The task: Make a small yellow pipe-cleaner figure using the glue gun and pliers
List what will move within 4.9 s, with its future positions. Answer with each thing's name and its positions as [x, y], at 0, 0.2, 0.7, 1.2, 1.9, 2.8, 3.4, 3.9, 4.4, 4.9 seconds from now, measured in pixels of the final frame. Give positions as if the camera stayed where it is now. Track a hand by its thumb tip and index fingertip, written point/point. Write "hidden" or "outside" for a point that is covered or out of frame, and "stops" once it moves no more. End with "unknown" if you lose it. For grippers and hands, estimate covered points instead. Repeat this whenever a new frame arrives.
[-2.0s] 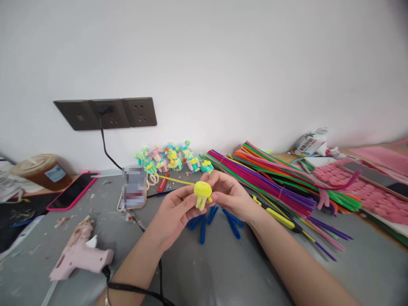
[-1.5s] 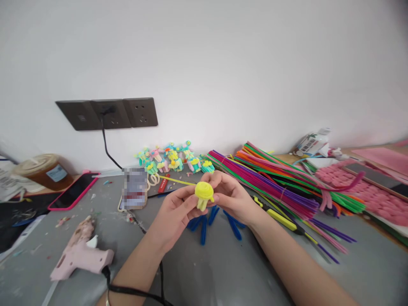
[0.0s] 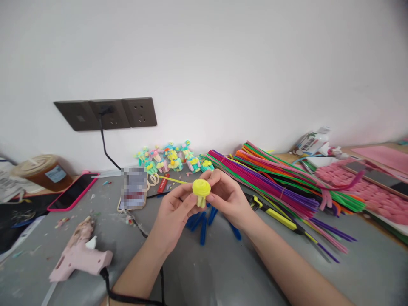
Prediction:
left hand: [199, 193]/[201, 187] [199, 193]/[199, 187] [198, 192]/[200, 185] [201, 193]/[201, 185] [200, 192]/[199, 185] [201, 193]/[199, 185] [201, 192]/[200, 185] [202, 192]/[199, 185] [201, 192]/[198, 191] [202, 193]/[197, 196]
right hand: [206, 195]/[210, 187] [207, 195]/[209, 188] [205, 194]/[209, 189] [207, 194]/[210, 187] [205, 190]/[208, 188] [204, 191]/[208, 188] [204, 191]/[208, 188] [203, 190]/[206, 189] [202, 189]/[202, 189] [202, 189]/[197, 190]

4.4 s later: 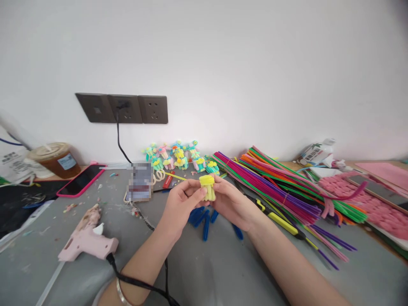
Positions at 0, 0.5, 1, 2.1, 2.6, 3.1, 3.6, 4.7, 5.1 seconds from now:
yellow pipe-cleaner figure: [207, 186] [207, 188] [207, 187] [201, 182] [199, 180] [201, 181] [203, 182] stops
left hand: [210, 187]/[205, 187] [211, 188]/[204, 191] [210, 187]/[206, 188] [202, 183]/[206, 180] [199, 181]/[201, 180] [199, 182]/[202, 179] [203, 184]/[203, 180] [201, 183]/[204, 179] [205, 184]/[201, 179]
right hand: [210, 185]/[210, 186] [210, 184]/[205, 186] [210, 184]/[205, 181] [211, 180]/[209, 180] [208, 181]/[206, 181] [207, 181]/[206, 181] [210, 182]/[211, 183] [219, 178]/[221, 181] [217, 184]/[214, 189]

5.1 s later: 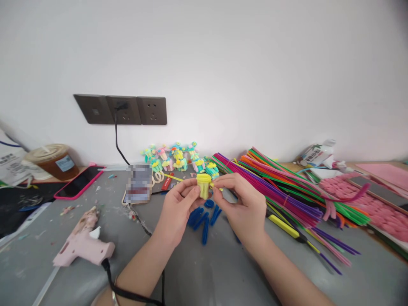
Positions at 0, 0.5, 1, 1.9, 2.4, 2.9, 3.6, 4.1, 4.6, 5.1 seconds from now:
yellow pipe-cleaner figure: [204, 184] [204, 182] [204, 183] [204, 183] [203, 182] [201, 185] [199, 187] [197, 187] [203, 190] [208, 196]
left hand: [204, 186]/[200, 181] [203, 187]/[198, 184] [204, 187]/[199, 188] [203, 187]/[199, 188] [206, 188]/[199, 190] [199, 188]/[198, 192] [201, 189]/[196, 194] [198, 185]/[192, 192] [204, 192]/[194, 183] [208, 195]/[194, 186]
right hand: [216, 186]/[213, 191] [213, 187]/[211, 191] [210, 184]/[218, 184] [209, 185]/[212, 177] [208, 184]/[211, 178] [206, 186]/[207, 180] [203, 190]/[204, 188] [216, 177]/[207, 174] [205, 186]/[201, 182] [210, 194]/[204, 190]

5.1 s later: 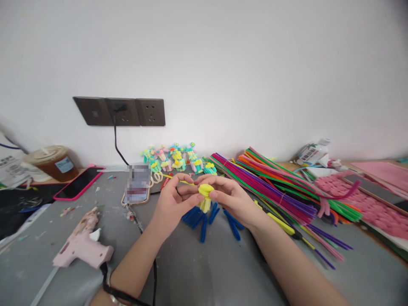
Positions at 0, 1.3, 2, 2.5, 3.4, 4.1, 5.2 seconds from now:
yellow pipe-cleaner figure: [205, 195] [205, 193] [207, 194] [207, 194] [207, 194] [191, 181] [197, 186]
left hand: [205, 194]/[191, 185] [199, 197]/[194, 208] [201, 197]/[197, 210] [201, 198]/[198, 210] [202, 197]/[199, 205] [190, 179]/[180, 174] [196, 182]/[191, 175]
right hand: [207, 193]/[201, 189] [206, 189]/[194, 175] [208, 185]/[196, 174] [205, 189]/[193, 175] [206, 186]/[193, 175] [201, 189]/[193, 176] [201, 187]/[195, 179]

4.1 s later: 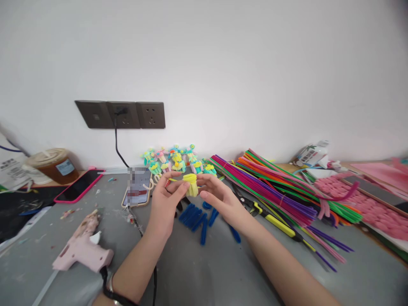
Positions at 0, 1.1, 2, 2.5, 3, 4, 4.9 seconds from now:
yellow pipe-cleaner figure: [191, 183] [197, 188] stops
left hand: [189, 181]/[179, 176] [196, 185]/[191, 177] [198, 188]/[193, 187] [197, 187]/[193, 185] [196, 188]/[194, 185] [195, 187]/[192, 183] [194, 185]/[185, 181]
right hand: [201, 191]/[193, 178] [201, 189]/[195, 181] [203, 189]/[194, 181] [208, 187]/[195, 182] [207, 189]/[195, 183] [212, 193]/[194, 182] [212, 193]/[193, 181]

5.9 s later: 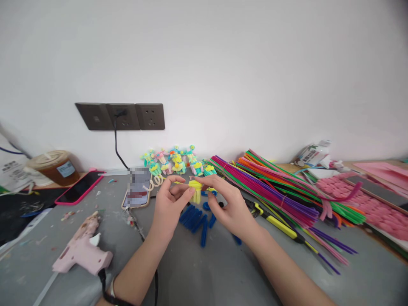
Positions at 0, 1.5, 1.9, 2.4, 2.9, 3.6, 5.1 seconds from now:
yellow pipe-cleaner figure: [196, 189] [197, 190] [198, 190] [198, 190] [198, 192] [199, 192] [202, 195]
left hand: [194, 187]/[183, 182] [195, 190]/[184, 188] [197, 190]/[185, 190] [199, 191]/[186, 192] [199, 193]/[187, 192] [199, 194]/[188, 194] [200, 196]/[192, 197]
right hand: [211, 194]/[193, 182] [207, 193]/[194, 184] [208, 191]/[195, 184] [209, 188]/[196, 185] [208, 188]/[196, 185] [208, 187]/[196, 186] [208, 188]/[199, 191]

